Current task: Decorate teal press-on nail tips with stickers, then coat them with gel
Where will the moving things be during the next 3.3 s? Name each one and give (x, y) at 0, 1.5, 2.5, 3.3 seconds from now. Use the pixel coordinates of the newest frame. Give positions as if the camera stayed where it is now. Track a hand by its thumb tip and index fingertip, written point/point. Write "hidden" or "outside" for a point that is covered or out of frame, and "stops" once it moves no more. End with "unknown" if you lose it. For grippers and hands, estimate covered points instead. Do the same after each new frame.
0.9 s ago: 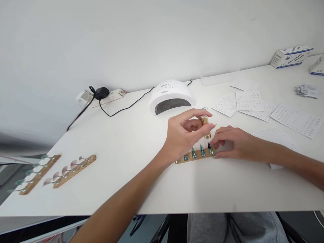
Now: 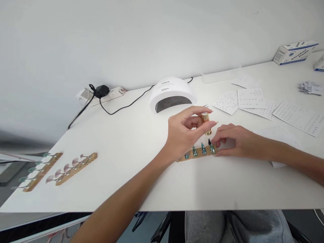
gold gel brush cap: (207, 124) (205, 121) (206, 122) (185, 102)
left hand: (216, 122)/(213, 114) (214, 119)/(212, 110) (214, 121)/(213, 112) (192, 98)/(185, 92)

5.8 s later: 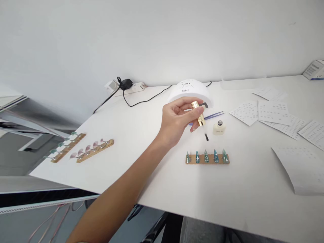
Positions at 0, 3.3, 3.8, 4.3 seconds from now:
gold gel brush cap: (198, 113) (202, 120) (202, 120) (205, 118)
left hand: (207, 109)/(204, 105) (210, 116)/(210, 111) (210, 116)/(210, 111) (209, 115)/(212, 107)

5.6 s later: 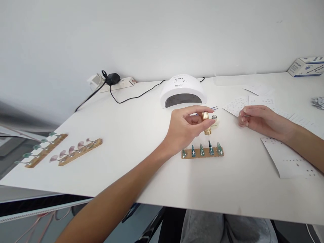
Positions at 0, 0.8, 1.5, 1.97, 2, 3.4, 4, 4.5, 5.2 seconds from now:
gold gel brush cap: (206, 124) (205, 123) (208, 127) (205, 122) (205, 122) (209, 126) (208, 126) (210, 133) (210, 134)
left hand: (215, 121)/(215, 115) (213, 119)/(215, 112) (218, 124)/(217, 117) (213, 119)/(213, 114) (212, 119)/(212, 113) (217, 125)/(219, 117) (217, 125)/(219, 118) (221, 133)/(220, 128) (220, 132)/(219, 128)

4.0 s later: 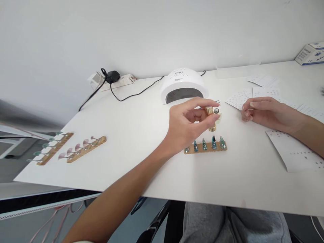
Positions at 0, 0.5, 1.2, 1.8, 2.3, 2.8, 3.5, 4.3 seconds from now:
gold gel brush cap: (211, 119) (213, 127) (212, 127) (209, 119) (210, 114) (208, 116) (210, 125) (205, 116)
left hand: (220, 117)/(221, 110) (224, 126)/(223, 120) (223, 125)/(221, 120) (219, 118)/(217, 113) (216, 113)/(214, 102) (214, 112)/(217, 105) (220, 122)/(222, 118) (213, 114)/(213, 108)

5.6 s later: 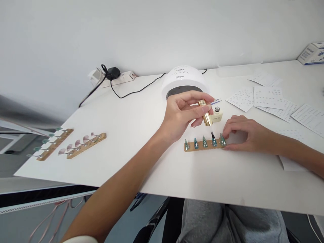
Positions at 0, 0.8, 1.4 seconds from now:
gold gel brush cap: (205, 113) (208, 116) (204, 94)
left hand: (215, 110)/(215, 105) (218, 113)/(219, 108) (210, 89)/(208, 85)

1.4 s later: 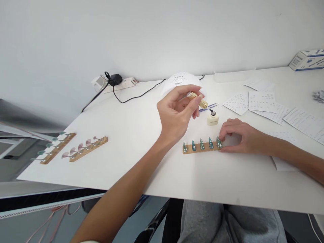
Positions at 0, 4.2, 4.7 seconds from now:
gold gel brush cap: (199, 101) (214, 110) (214, 110)
wooden holder with five decorated teal nail tips: (202, 147) (219, 147) (219, 147)
right hand: (219, 150)/(223, 145) (233, 151)/(235, 142) (233, 150)/(236, 142)

